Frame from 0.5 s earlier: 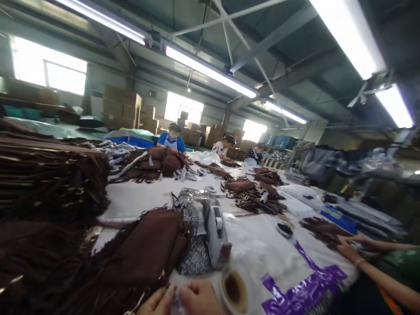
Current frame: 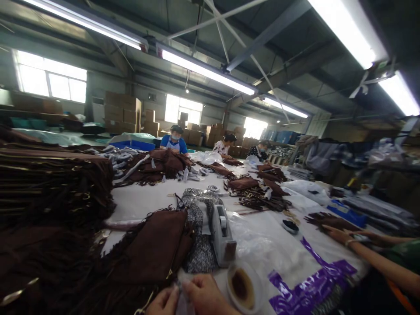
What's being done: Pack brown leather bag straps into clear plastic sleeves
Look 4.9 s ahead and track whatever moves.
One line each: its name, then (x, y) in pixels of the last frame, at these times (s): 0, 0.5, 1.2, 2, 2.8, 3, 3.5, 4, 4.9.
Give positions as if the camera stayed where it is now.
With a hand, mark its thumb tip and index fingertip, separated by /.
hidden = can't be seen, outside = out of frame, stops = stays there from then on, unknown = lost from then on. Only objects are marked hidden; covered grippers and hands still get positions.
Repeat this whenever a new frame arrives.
brown fringed leather bag: hidden hidden (154, 249) (156, 261) (160, 264) stops
small clear plastic sleeve: (184, 296) (186, 308) (179, 303) outside outside outside outside outside outside
right hand: (185, 283)/(187, 299) (184, 287)/(182, 290) (174, 279)/(180, 296) outside outside outside outside outside outside

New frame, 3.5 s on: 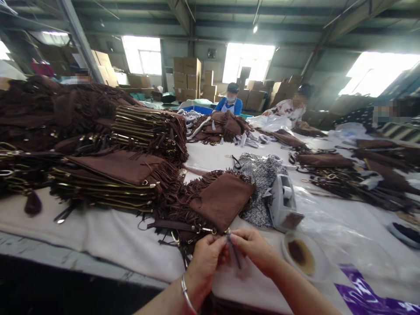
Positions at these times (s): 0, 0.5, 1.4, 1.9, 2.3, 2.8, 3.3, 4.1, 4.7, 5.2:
small clear plastic sleeve: (236, 255) (235, 254) (233, 258) (228, 247) (223, 229) (223, 225) (223, 228) (222, 233) stops
left hand: (230, 237)/(228, 243) (227, 240)/(226, 243) (230, 236)/(236, 244) (229, 235)/(229, 250) (228, 226)/(224, 234) (226, 222)/(227, 233) (228, 228)/(227, 233) (223, 232)/(227, 243) stops
right hand: (229, 236)/(227, 247) (227, 241)/(227, 246) (226, 238)/(225, 248) (227, 234)/(230, 253) (273, 215)/(267, 211) (295, 206)/(293, 209) (297, 220)/(297, 227) (226, 229)/(228, 236) stops

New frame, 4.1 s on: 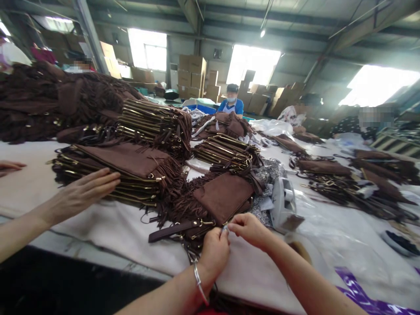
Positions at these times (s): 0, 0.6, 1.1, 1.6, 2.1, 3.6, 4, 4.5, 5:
brown leather wrist strap: (173, 230) (173, 230) (173, 230) (173, 230) (173, 230) (173, 230) (173, 230) (173, 230) (192, 228)
small clear plastic sleeve: (225, 230) (225, 230) (224, 231) (225, 230) (230, 232) (247, 249) (243, 248) (238, 246) (243, 233)
left hand: (226, 229)/(229, 240) (226, 231)/(228, 242) (226, 231)/(229, 241) (227, 232)/(231, 241) (229, 231)/(230, 241) (233, 238)/(232, 239) (234, 240)/(240, 244) (235, 252)/(241, 246) (190, 232)/(188, 221)
right hand: (230, 227)/(231, 234) (229, 226)/(233, 234) (228, 227)/(232, 232) (228, 229)/(231, 231) (236, 235)/(231, 235) (235, 233)/(238, 240) (238, 235)/(239, 242) (237, 237)/(237, 243) (237, 205)/(240, 213)

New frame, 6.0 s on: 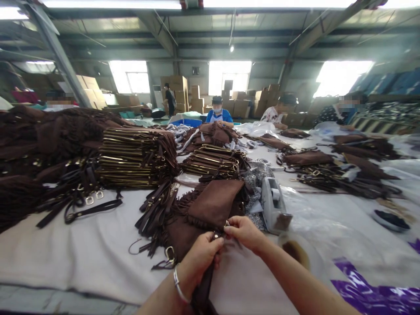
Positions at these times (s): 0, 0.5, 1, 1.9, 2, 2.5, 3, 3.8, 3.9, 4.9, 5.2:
brown fringed leather bag: (215, 203) (217, 204) (217, 204) (219, 203) (219, 198) (222, 189) (221, 193) (218, 200) stops
brown leather wrist strap: (205, 280) (205, 280) (214, 276) (228, 261) (231, 260) (234, 241) (230, 247) (222, 261) (221, 265) (220, 279) (222, 283)
small clear plastic sleeve: (235, 241) (235, 238) (235, 235) (239, 230) stops
long clear plastic sleeve: hidden hidden hidden hidden hidden hidden (309, 237) (266, 228) (267, 231) (243, 253) (250, 259)
left hand: (227, 239)/(222, 243) (224, 242)/(220, 245) (218, 232)/(225, 240) (232, 228)/(234, 234) (230, 219)/(232, 224) (235, 212)/(235, 212) unknown
right hand: (224, 231)/(226, 233) (229, 227)/(230, 236) (231, 224)/(235, 238) (231, 287)/(226, 274) (252, 279)/(245, 272) (330, 231)/(321, 229) (325, 232)/(318, 231) (258, 207)/(257, 210) (261, 209)/(261, 213) (239, 231)/(244, 245) (247, 241)/(255, 254)

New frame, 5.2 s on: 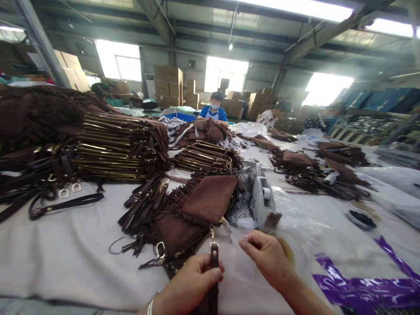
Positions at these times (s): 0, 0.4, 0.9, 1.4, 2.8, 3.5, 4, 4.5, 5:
brown leather wrist strap: (214, 284) (223, 241) (223, 239) (235, 271) (237, 284) (235, 293) (224, 268) (212, 244) (219, 265)
long clear plastic sleeve: (241, 258) (243, 259) (244, 252) (243, 249) (235, 279) (239, 293) (225, 264) (215, 238) (221, 261)
left hand: (225, 270)/(225, 269) (217, 225)/(215, 218) (218, 225)/(215, 218) (231, 252)/(230, 248) (215, 235)/(215, 230) (212, 225)/(215, 229) (210, 223)/(212, 230) (206, 224)/(208, 232) (206, 224)/(211, 229)
right hand: (240, 240)/(247, 253) (238, 266)/(243, 278) (238, 268)/(245, 278) (233, 263)/(237, 276) (219, 229)/(225, 247) (249, 248)/(244, 243) (253, 211)/(248, 212) (237, 192)/(236, 196) (232, 218)/(236, 229)

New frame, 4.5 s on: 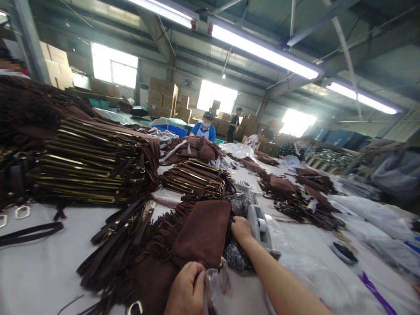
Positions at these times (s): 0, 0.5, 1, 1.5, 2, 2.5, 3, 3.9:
brown leather wrist strap: (211, 303) outside outside outside outside outside outside outside
long clear plastic sleeve: (213, 294) outside outside outside outside outside (231, 314) outside
left hand: (203, 272)/(205, 283) (203, 273)/(209, 279) (217, 281)/(219, 293) (223, 273)/(225, 277) (227, 294)/(231, 304) (229, 269)/(222, 278) (211, 269)/(230, 289) (210, 285)/(217, 295)
right hand: (233, 223)/(232, 227) (233, 264)/(237, 278) (220, 298)/(221, 314) outside outside outside outside outside

